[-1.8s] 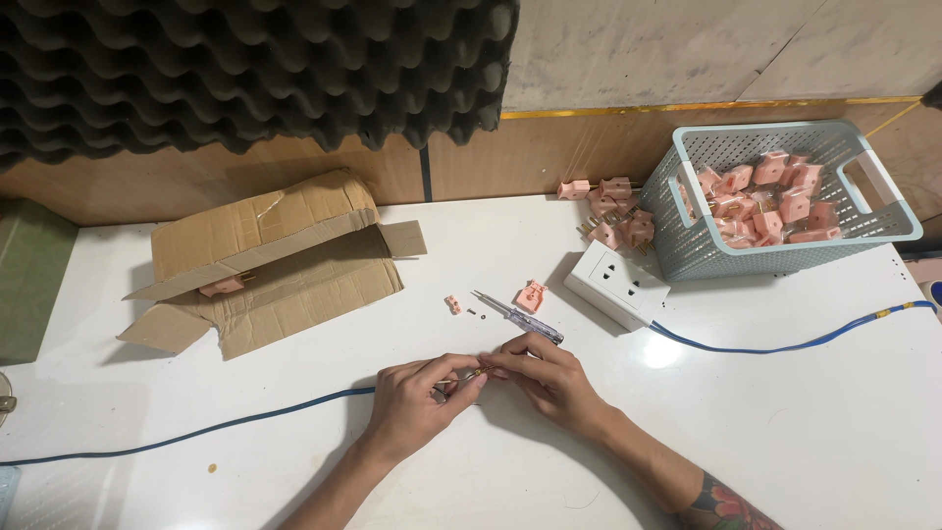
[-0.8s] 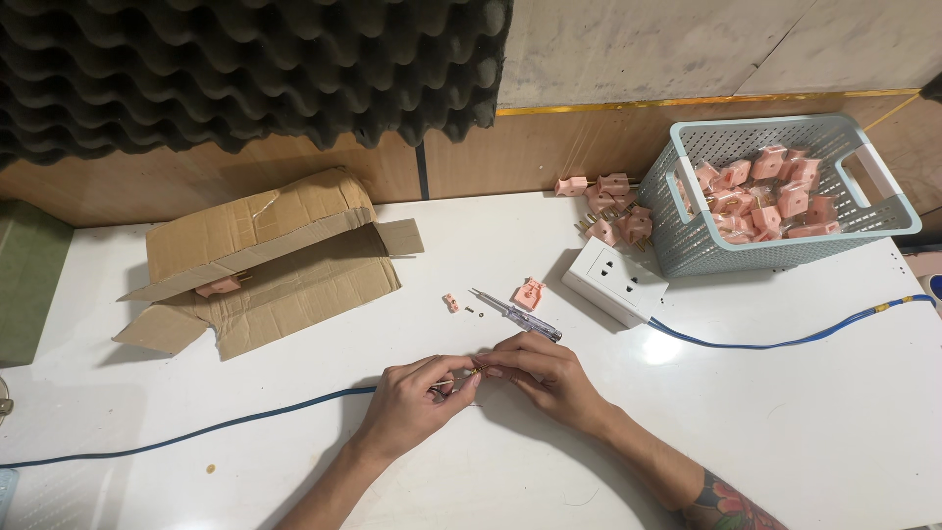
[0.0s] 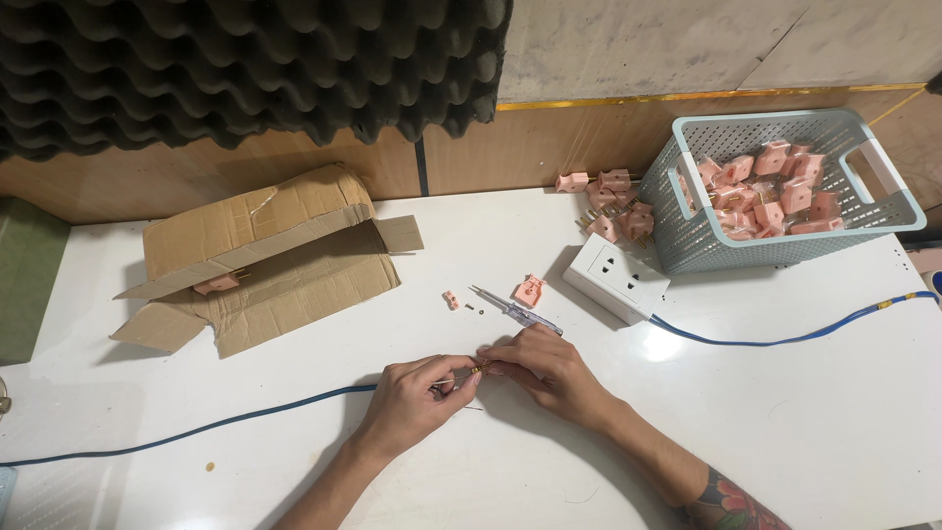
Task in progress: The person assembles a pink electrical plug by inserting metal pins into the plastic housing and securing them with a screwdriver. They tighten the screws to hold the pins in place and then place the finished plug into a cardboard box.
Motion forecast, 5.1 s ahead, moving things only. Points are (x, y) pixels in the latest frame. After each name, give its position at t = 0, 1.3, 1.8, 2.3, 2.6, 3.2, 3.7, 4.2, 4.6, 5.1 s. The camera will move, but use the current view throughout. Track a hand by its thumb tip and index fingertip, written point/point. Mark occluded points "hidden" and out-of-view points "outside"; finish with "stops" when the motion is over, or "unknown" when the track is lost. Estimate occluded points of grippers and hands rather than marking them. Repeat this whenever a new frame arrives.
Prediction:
blue cable with stripped end: (206, 427) (205, 426) (208, 425) (207, 426) (217, 428) (229, 429) (233, 426) stops
brass plug pin: (480, 367) (480, 364) (479, 370) (480, 367) (492, 359) (508, 362) stops
left hand: (475, 378)/(472, 368) (470, 380)/(471, 367) (472, 383)/(469, 374) (470, 382)/(470, 374) (483, 371)/(479, 350) (475, 379)/(489, 345) (481, 375)/(488, 355) (482, 374)/(485, 366) (483, 374)/(494, 356) (481, 373)/(492, 354)
right hand: (497, 366)/(481, 354) (491, 372)/(483, 355) (491, 368)/(483, 366) (491, 366)/(479, 359) (500, 361)/(493, 354) (515, 355)/(510, 348) (530, 353)/(505, 350) (520, 356)/(518, 351) stops

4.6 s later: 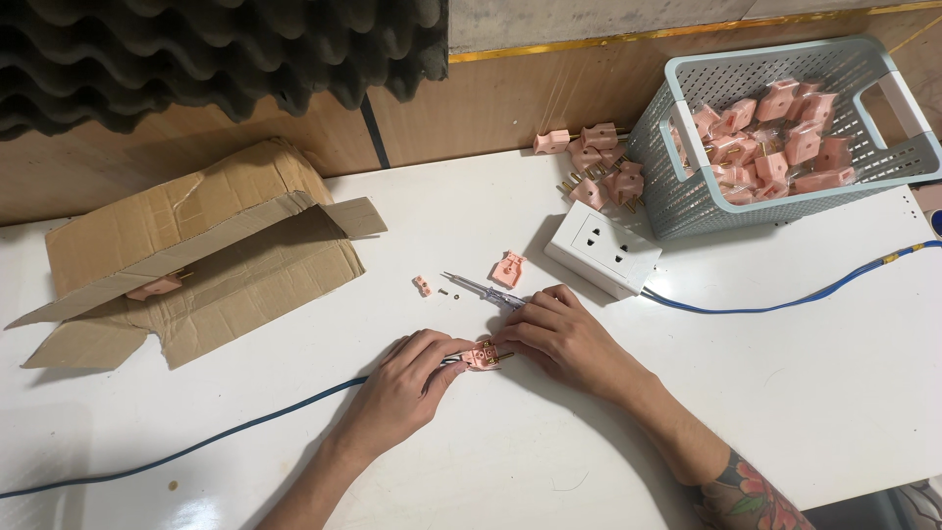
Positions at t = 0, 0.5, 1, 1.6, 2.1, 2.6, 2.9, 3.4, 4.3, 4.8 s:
clear-handled screwdriver: (492, 294) (492, 294) (492, 294) (492, 294) (492, 294) (492, 294) (492, 294) (495, 294) (531, 344) (528, 349)
left hand: (461, 366)/(472, 345) (460, 365)/(470, 342) (465, 367)/(474, 348) (471, 381)/(473, 353) (470, 373)/(473, 351) (467, 373)/(464, 365) stops
right hand: (504, 343)/(499, 337) (506, 347)/(497, 338) (506, 345)/(496, 340) (502, 348)/(493, 341) (501, 348)/(492, 341) (514, 336)/(490, 340) (530, 334)/(488, 343) (530, 311)/(524, 291) (567, 353)/(546, 317) (549, 363)/(529, 319)

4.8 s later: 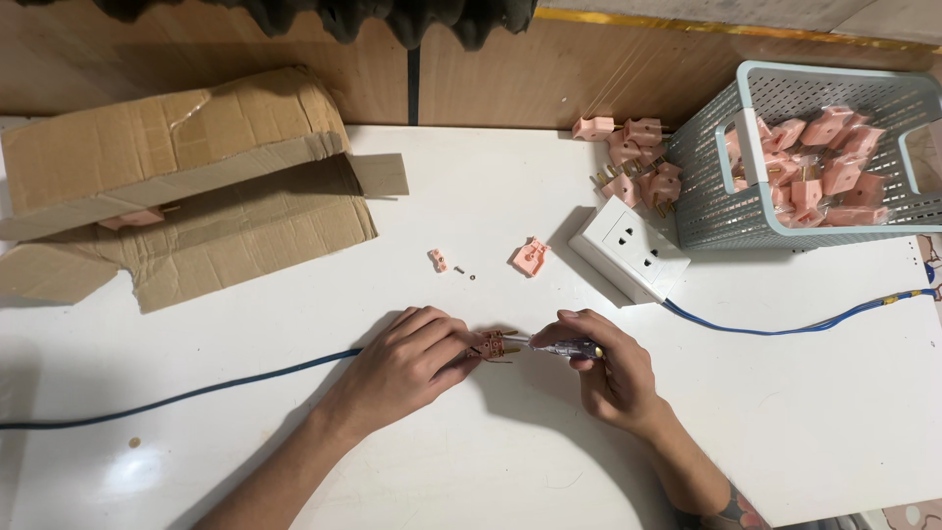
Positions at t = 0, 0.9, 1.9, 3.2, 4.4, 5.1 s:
clear-handled screwdriver: (553, 346) (522, 343) (512, 345) (522, 334) (514, 341) (514, 341)
right hand: (573, 363)/(556, 314) (541, 350)/(534, 353) (516, 361)/(516, 346) (559, 349)/(540, 329) (529, 353)/(528, 343) (523, 351)/(520, 347)

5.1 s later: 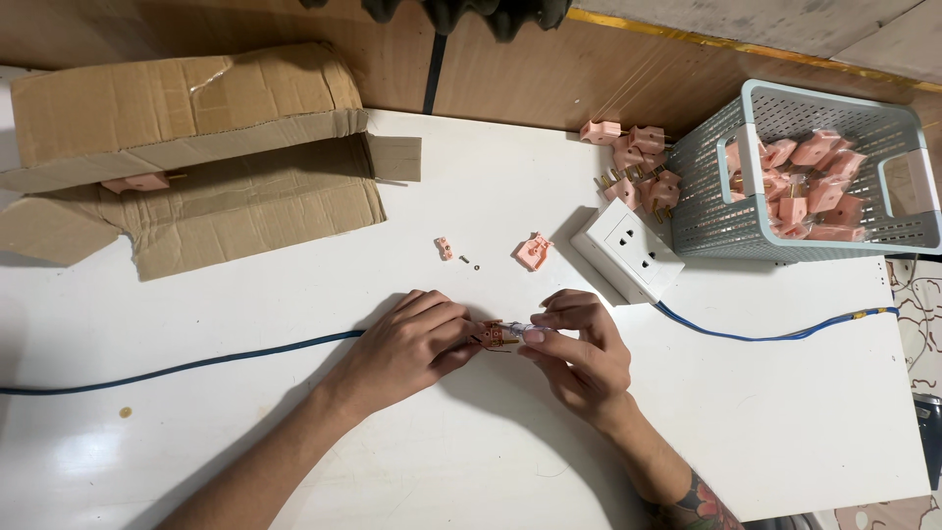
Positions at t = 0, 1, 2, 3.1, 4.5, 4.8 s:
clear-handled screwdriver: (521, 330) (525, 329) (513, 266) stops
left hand: (478, 346)/(467, 342) (476, 343)/(469, 342) (490, 354)/(486, 339) (490, 349)/(486, 343) (481, 338)/(483, 332) (492, 364)/(494, 313)
right hand: (526, 342)/(525, 336) (529, 333)/(536, 316) (522, 343)/(511, 322) (505, 344)/(491, 334) (493, 341)/(490, 329) (516, 329)/(518, 318)

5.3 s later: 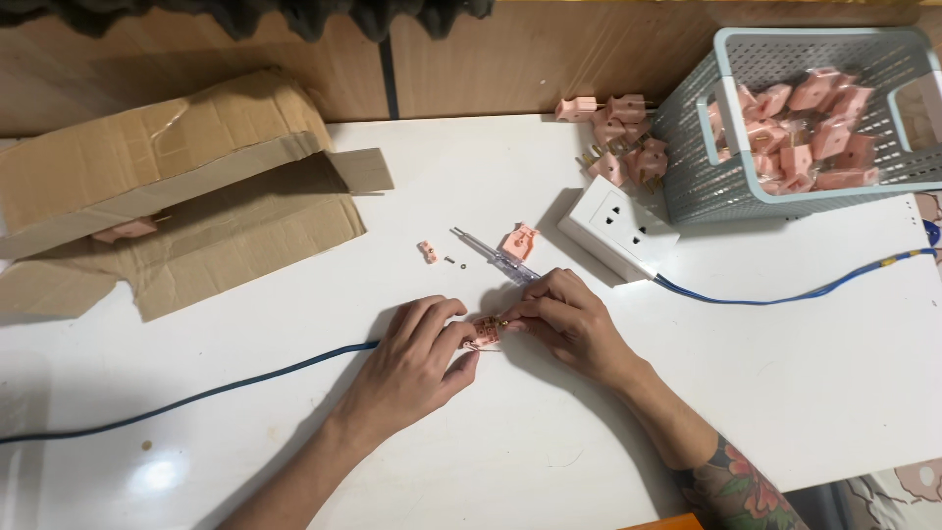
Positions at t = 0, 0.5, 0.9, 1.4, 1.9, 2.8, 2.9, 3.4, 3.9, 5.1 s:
open pink plug housing: (484, 334) (478, 332) (469, 322) (466, 319) (467, 317) (466, 318) (467, 317) (465, 318) (471, 326) (467, 314)
brass plug pin: (496, 321) (489, 319) (483, 317) (480, 312) (482, 310) (482, 309) stops
brass plug pin: (506, 322) (512, 316) (506, 326) (507, 325) (505, 324) (498, 329) (497, 329) (494, 334) (479, 336) (478, 319)
left hand: (470, 346)/(466, 336) (477, 342)/(468, 334) (459, 328)/(479, 330) (470, 334)/(477, 334) (469, 333)/(477, 331) (469, 334)/(478, 333) (468, 332)/(477, 331) (468, 335)/(478, 336) (470, 334)/(481, 318) (473, 330)/(470, 323)
right hand: (515, 319)/(508, 315) (522, 316)/(513, 310) (516, 325)/(507, 316) (512, 324)/(510, 317) (511, 322)/(509, 316) (505, 330)/(500, 322) (505, 331)/(500, 323) (502, 332)/(497, 326) (486, 337)/(482, 329) (490, 321)/(484, 316)

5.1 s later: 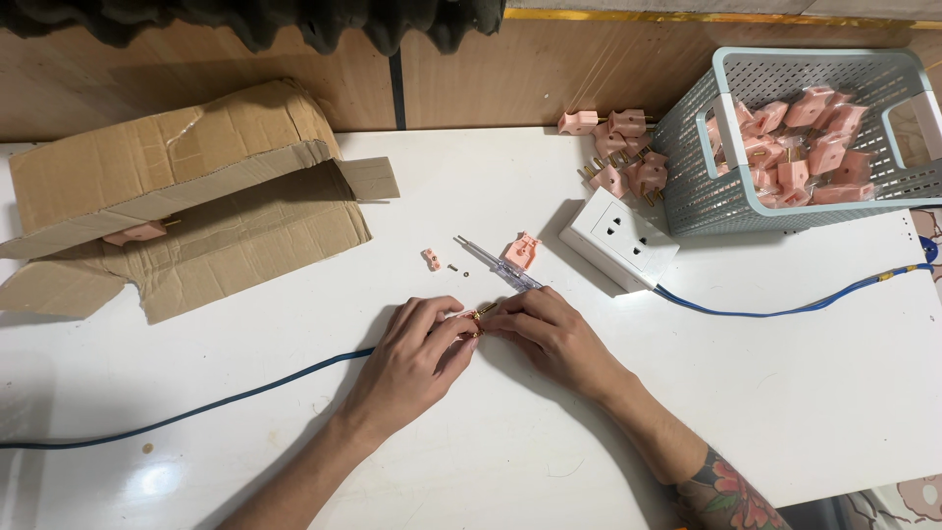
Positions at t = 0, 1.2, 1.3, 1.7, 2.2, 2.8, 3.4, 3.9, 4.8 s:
left hand: (474, 338)/(472, 331) (444, 338)/(466, 325) (456, 343)/(469, 327) (465, 345)/(466, 329) (470, 344)/(470, 334) (471, 345)/(477, 336) (464, 342)/(463, 348) stops
right hand: (492, 329)/(486, 324) (500, 328)/(487, 325) (501, 329)/(489, 326) (503, 330)/(489, 326) (499, 338)/(486, 333) (491, 344)/(487, 338) (488, 347)/(484, 342) (496, 347)/(495, 342) (497, 340)/(492, 337)

